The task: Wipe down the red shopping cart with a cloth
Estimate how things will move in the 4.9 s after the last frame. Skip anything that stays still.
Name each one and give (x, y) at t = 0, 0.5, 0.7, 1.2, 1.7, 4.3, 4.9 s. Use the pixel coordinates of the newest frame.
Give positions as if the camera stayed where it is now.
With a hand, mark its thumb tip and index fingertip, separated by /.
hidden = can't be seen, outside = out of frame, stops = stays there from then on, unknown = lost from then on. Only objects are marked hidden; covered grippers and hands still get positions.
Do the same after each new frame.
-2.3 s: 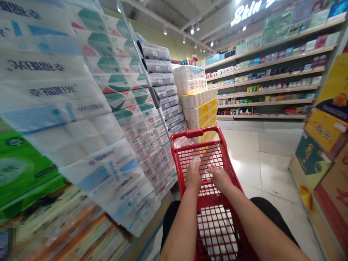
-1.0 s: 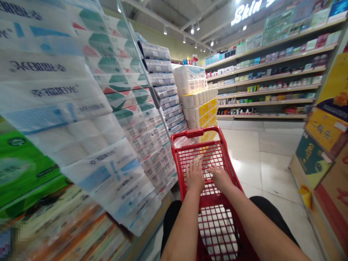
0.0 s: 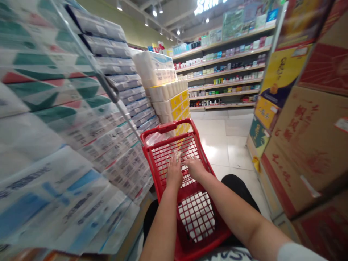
cream patterned cloth: (176, 157) (177, 151) (185, 150) (183, 152) (175, 153) (178, 163) (182, 156)
left hand: (177, 169)/(181, 155) (179, 162)/(180, 150) (183, 163)/(186, 150) (182, 163)/(185, 150) (179, 164)/(178, 152) (207, 172)/(213, 159) (180, 169)/(185, 154)
right hand: (189, 168)/(181, 165) (194, 164)/(188, 160) (196, 164)/(191, 161) (196, 165)/(191, 162) (194, 166)/(189, 163) stops

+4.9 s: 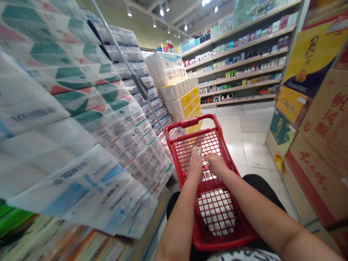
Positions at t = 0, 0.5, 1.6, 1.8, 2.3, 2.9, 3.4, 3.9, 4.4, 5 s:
cream patterned cloth: (196, 152) (184, 151) (191, 153) (187, 152) (195, 153) (192, 153) (196, 153) (187, 152) (191, 151) (191, 151)
left hand: (195, 165)/(199, 151) (191, 163)/(190, 149) (194, 167)/(196, 152) (192, 167)/(193, 152) (197, 168)/(199, 155) (195, 167)/(198, 154) (199, 167)/(201, 154) (192, 166)/(192, 154) (194, 166)/(195, 153) (195, 166)/(200, 155)

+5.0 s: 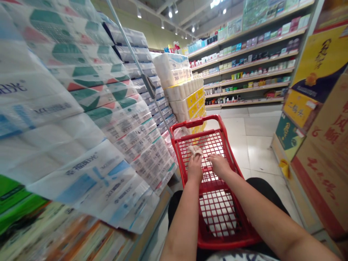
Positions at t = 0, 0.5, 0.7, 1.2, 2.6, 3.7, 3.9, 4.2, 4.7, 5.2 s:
cream patterned cloth: (195, 151) (202, 152) (202, 152) (199, 152) (198, 158) (190, 154) (197, 154) (198, 154) (192, 153) (195, 153)
left hand: (198, 166)/(203, 155) (201, 165)/(204, 154) (201, 162)/(202, 155) (195, 159)/(196, 152) (202, 164)/(196, 154) (196, 164)/(195, 152) (199, 164)/(201, 154) (199, 165)/(202, 153) (199, 161)/(196, 152) (199, 163)/(198, 153)

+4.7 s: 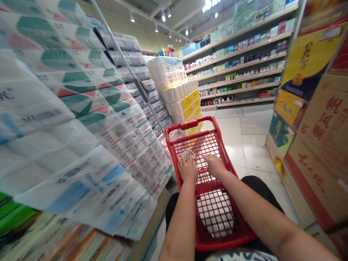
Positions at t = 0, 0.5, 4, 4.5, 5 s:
cream patterned cloth: (188, 155) (191, 154) hidden (190, 148) (182, 158)

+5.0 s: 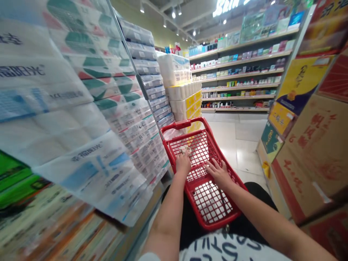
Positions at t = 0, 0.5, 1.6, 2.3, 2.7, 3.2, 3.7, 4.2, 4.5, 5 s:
cream patterned cloth: (185, 152) (191, 152) (190, 148) (192, 147) (195, 143) (193, 137) (205, 144) (188, 138) (191, 139) (201, 144)
left hand: (187, 157)/(187, 150) (199, 158)/(201, 151) (194, 155)/(196, 147) (198, 155)/(200, 148) (193, 149)/(198, 144) (194, 148)/(199, 140) (199, 152)/(207, 146) (192, 150)/(196, 143) (193, 152)/(198, 143) (196, 155)/(204, 148)
right hand: (217, 176)/(202, 165) (215, 174)/(203, 166) (218, 159)/(208, 147) (217, 156)/(206, 144) (221, 156)/(209, 144) stops

